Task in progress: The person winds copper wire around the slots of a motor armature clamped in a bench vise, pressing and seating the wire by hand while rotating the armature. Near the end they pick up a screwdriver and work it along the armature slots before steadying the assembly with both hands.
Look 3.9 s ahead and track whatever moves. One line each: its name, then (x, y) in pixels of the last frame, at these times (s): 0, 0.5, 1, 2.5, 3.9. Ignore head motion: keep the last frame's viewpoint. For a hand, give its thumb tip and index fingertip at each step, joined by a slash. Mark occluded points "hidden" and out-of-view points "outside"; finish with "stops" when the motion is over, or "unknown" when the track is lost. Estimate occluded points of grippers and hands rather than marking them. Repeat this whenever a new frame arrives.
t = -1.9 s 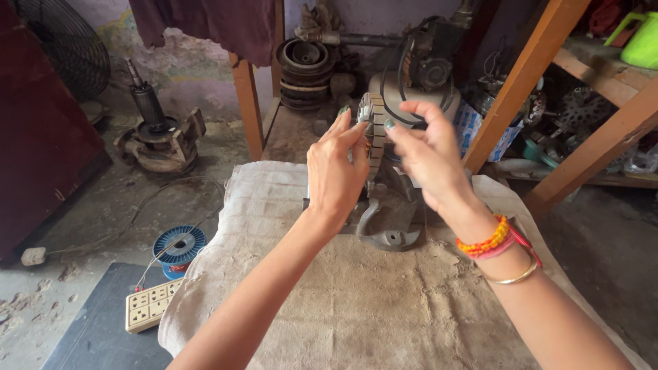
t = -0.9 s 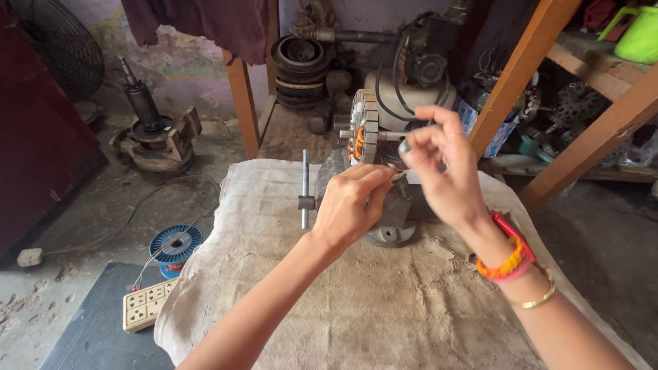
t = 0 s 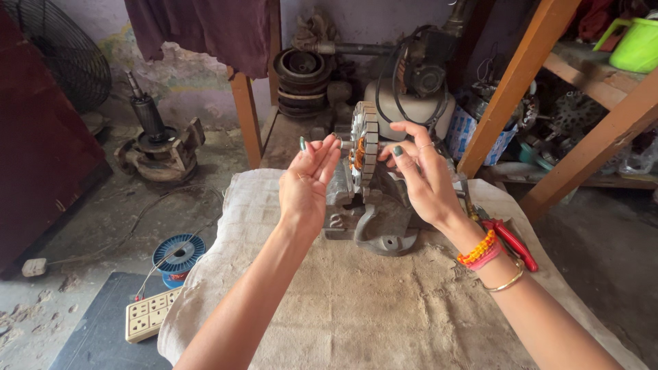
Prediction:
thin copper wire: (370, 150) (369, 149) (346, 153) (393, 235) (385, 272)
left hand: (306, 146)/(320, 146) (293, 153)/(307, 153) (341, 152)/(342, 134) (388, 228)/(385, 211) (370, 284)/(378, 277)
right hand: (395, 149)/(393, 127) (397, 144)/(390, 123) (357, 156)/(371, 127) (400, 261)/(393, 231) (398, 265)/(400, 245)

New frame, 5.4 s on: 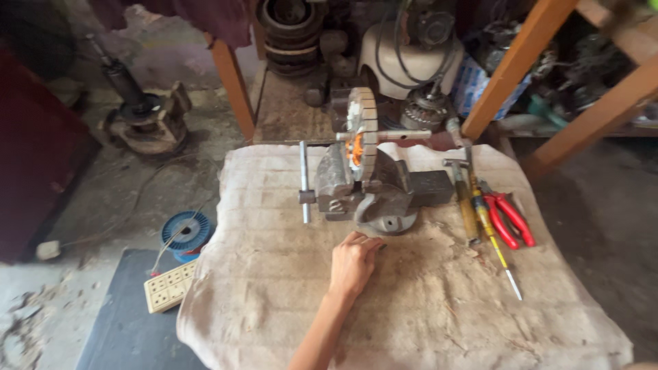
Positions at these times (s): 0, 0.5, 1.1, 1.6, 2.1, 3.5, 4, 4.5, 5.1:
thin copper wire: hidden hidden hidden (374, 184) (386, 169) (393, 164) (418, 174) (401, 169) (371, 181)
left hand: (375, 247)/(381, 242) (376, 246)/(381, 242) (374, 246)/(381, 241) (367, 231)/(365, 213) (366, 181)/(375, 167) (315, 223)/(329, 192) (416, 177)/(425, 161) (430, 154)/(444, 149) (366, 196)/(384, 207)

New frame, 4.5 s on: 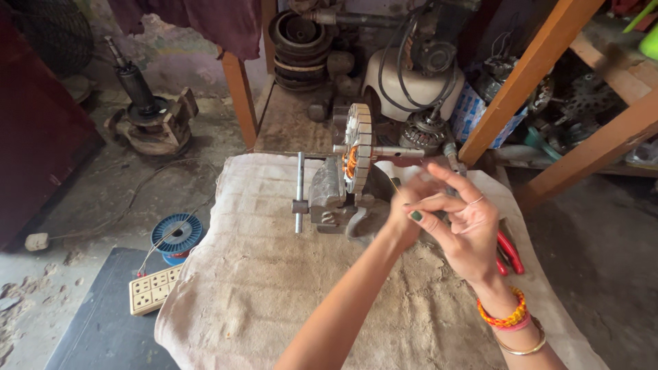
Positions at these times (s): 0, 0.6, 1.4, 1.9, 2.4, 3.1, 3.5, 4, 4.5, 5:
thin copper wire: (396, 188) (365, 197) (368, 192) (365, 198) (353, 192) (364, 169) (341, 186) (384, 146) (381, 145) (376, 204)
left hand: (426, 176)/(440, 172) (360, 211)/(377, 224) (359, 220)/(366, 238) (355, 222)/(363, 241) (341, 203)/(348, 217) (312, 167)/(319, 168) (333, 157)/(343, 169) (348, 154)/(351, 140) (345, 155)/(348, 133) (345, 182)/(351, 171)
right hand: (417, 215)/(432, 168) (408, 220)/(409, 203) (421, 134)/(424, 106) (448, 165)/(456, 148) (391, 201)/(387, 161) (394, 178)/(393, 135) (350, 209)/(359, 168) (410, 143)/(425, 125) (407, 141)/(403, 128) (404, 214)/(403, 192)

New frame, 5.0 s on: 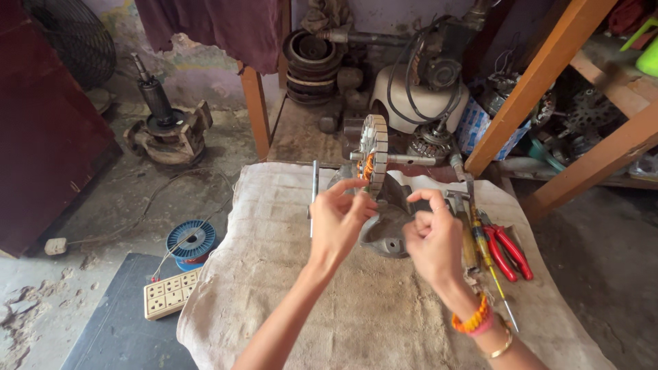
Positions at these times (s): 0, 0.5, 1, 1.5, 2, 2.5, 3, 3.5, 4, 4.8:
thin copper wire: (387, 213) (396, 223) (388, 219) (390, 221) (384, 237) (379, 238) (378, 157) (386, 148) (390, 155) (398, 175)
left hand: (357, 190)/(362, 181) (367, 177)/(383, 178) (363, 182)/(374, 174) (368, 185)/(379, 176) (377, 189)/(393, 181) (356, 181)/(372, 171) (334, 165)/(355, 161) (323, 165)/(354, 152) (334, 171)/(351, 156) (353, 163)/(354, 161)
right hand: (414, 223)/(413, 201) (400, 233)/(405, 217) (400, 232)/(410, 218) (403, 234)/(410, 224) (392, 257)/(394, 251) (386, 260)/(386, 256) (395, 152)/(398, 138) (402, 139)/(406, 130) (409, 154)/(412, 142) (427, 184)/(429, 171)

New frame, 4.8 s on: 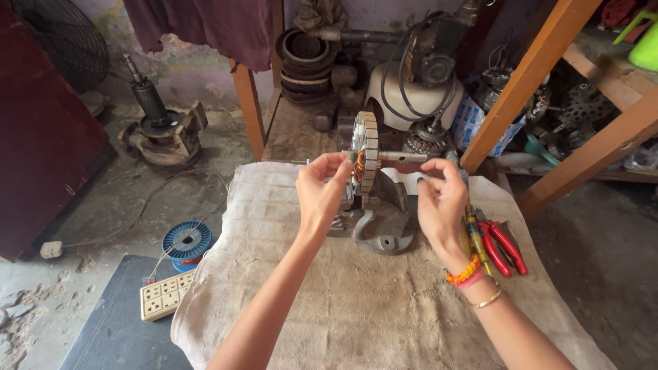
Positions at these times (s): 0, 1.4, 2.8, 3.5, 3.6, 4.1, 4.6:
thin copper wire: (393, 173) (354, 211) (386, 173) (378, 195) (381, 192) (367, 141) (382, 152)
left hand: (347, 162)/(349, 159) (362, 185)/(358, 178) (345, 173)/(346, 156) (370, 178)/(355, 158) (368, 178)/(355, 159) (353, 166)/(341, 144) (349, 162)/(339, 145)
right hand: (422, 181)/(424, 168) (352, 224)/(349, 217) (395, 178)/(394, 166) (388, 203)/(396, 187) (393, 200)/(401, 184) (380, 146)/(381, 126) (398, 153)/(401, 137)

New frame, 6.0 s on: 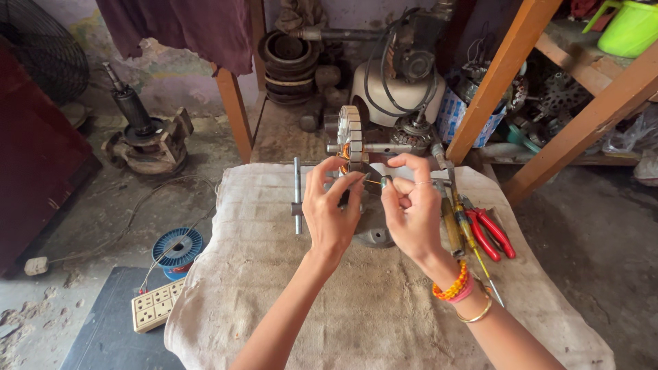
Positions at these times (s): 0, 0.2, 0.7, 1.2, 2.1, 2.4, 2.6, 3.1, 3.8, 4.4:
thin copper wire: (372, 182) (374, 178) (375, 181) (367, 171) (372, 162) (372, 163) (369, 162) (371, 141) (370, 162) (369, 165)
left hand: (360, 182)/(358, 172) (359, 179)/(357, 169) (357, 177)/(356, 169) (345, 170)/(341, 162) (348, 169)/(345, 165) (348, 168)/(344, 165) (342, 168)/(339, 166) (340, 165)/(338, 165) (370, 190)/(375, 183) (357, 215)/(358, 203)
right hand: (388, 182)/(393, 164) (391, 180)/(399, 161) (393, 184)/(401, 167) (389, 169)/(395, 152) (392, 158)/(398, 142) (391, 158)/(397, 141) (391, 157)/(396, 140) (392, 128)/(396, 113) (371, 153)/(371, 116) (379, 161)/(375, 115)

